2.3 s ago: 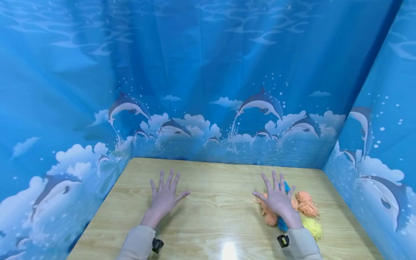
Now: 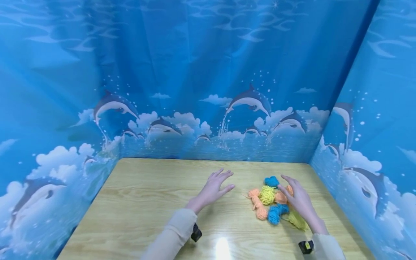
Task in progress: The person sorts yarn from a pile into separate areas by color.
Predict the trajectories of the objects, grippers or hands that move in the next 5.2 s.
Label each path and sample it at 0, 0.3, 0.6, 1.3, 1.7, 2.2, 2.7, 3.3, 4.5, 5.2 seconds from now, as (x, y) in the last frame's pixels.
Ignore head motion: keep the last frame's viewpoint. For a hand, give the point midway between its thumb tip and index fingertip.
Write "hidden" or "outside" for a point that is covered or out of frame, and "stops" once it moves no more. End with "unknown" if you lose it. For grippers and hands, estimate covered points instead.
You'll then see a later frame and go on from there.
slim orange yarn skein: (257, 204) (257, 204) (257, 204) (259, 207) (258, 209) (257, 209) (256, 205) (240, 192) (219, 188) (204, 181)
left hand: (233, 180) (244, 185) (252, 191) (259, 202) (257, 206) (254, 208) (254, 205) (241, 194) (219, 190) (205, 183)
right hand: (280, 181) (280, 184) (279, 187) (277, 193) (277, 196) stops

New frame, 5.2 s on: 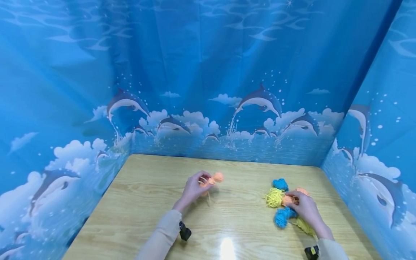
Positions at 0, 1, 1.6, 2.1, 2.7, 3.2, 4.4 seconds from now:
slim orange yarn skein: (211, 181) (189, 180) stops
small orange yarn ball: (288, 200) (288, 200) (288, 200) (289, 196) (285, 189) (272, 183) (242, 178)
left hand: (212, 182) (189, 179) (188, 178) (188, 181) stops
right hand: (286, 200) (286, 200) (287, 200) (289, 196) (284, 189) (270, 182) (240, 177)

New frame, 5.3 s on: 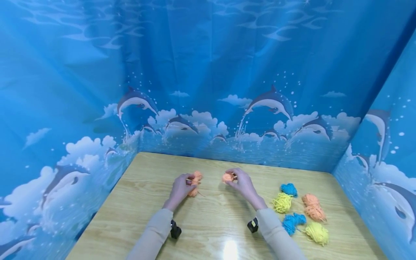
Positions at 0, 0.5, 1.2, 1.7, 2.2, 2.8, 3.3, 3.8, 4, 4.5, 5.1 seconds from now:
small orange yarn ball: (228, 178) (215, 180) (207, 184) stops
right hand: (225, 178) (212, 181) (205, 183) (202, 183) (203, 183) (204, 182) (212, 180) (229, 175) (240, 172) (265, 172) (294, 180)

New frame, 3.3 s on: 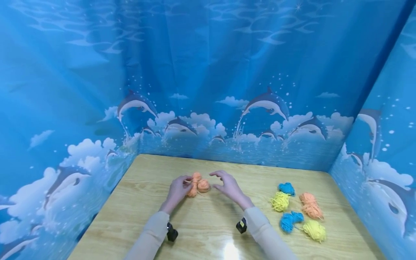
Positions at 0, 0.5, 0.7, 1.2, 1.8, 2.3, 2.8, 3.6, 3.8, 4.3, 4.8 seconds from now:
thick orange yarn skein: (311, 206) (311, 206) (311, 206) (311, 206) (311, 206) (311, 206) (309, 205) (309, 205) (307, 204) (304, 191) (296, 184)
right hand: (211, 180) (228, 174) (238, 172) (262, 171) (291, 179) (307, 190) (311, 199) (311, 201) (310, 199) (307, 188) (298, 181)

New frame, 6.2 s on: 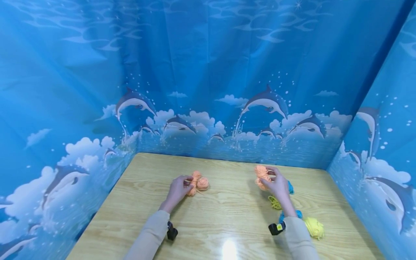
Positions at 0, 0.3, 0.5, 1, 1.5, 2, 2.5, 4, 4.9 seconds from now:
thick orange yarn skein: (263, 178) (255, 175) (250, 175) (237, 180) (224, 184) (218, 185) stops
left hand: (192, 183) (192, 182) (192, 182) (192, 183) (192, 183) (192, 183) (193, 182) (220, 174) (257, 182)
right hand: (264, 173) (256, 171) (251, 171) (238, 176) (224, 179) (217, 180) (215, 179) (267, 186) (301, 204)

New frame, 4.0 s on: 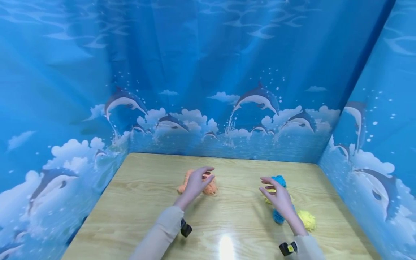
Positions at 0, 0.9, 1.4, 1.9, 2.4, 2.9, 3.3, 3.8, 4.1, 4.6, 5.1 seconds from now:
loose yellow yarn bundle: (271, 194) (271, 194) (271, 194) (274, 194) (275, 195) (273, 196) (267, 189) (256, 184) (250, 186) (243, 187) (243, 187)
oval yellow yarn skein: (306, 220) (306, 220) (306, 220) (305, 219) (305, 219) (304, 219) (305, 220) (304, 219) (304, 219) (306, 218) (304, 205)
left hand: (214, 172) (251, 179) (268, 189) (275, 193) (276, 198) (272, 199) (266, 192) (255, 186) (249, 187) (242, 188) (244, 188)
right hand: (260, 182) (293, 198) (300, 211) (303, 217) (303, 219) (303, 220) (303, 220) (301, 218) (300, 218) (303, 217) (302, 204)

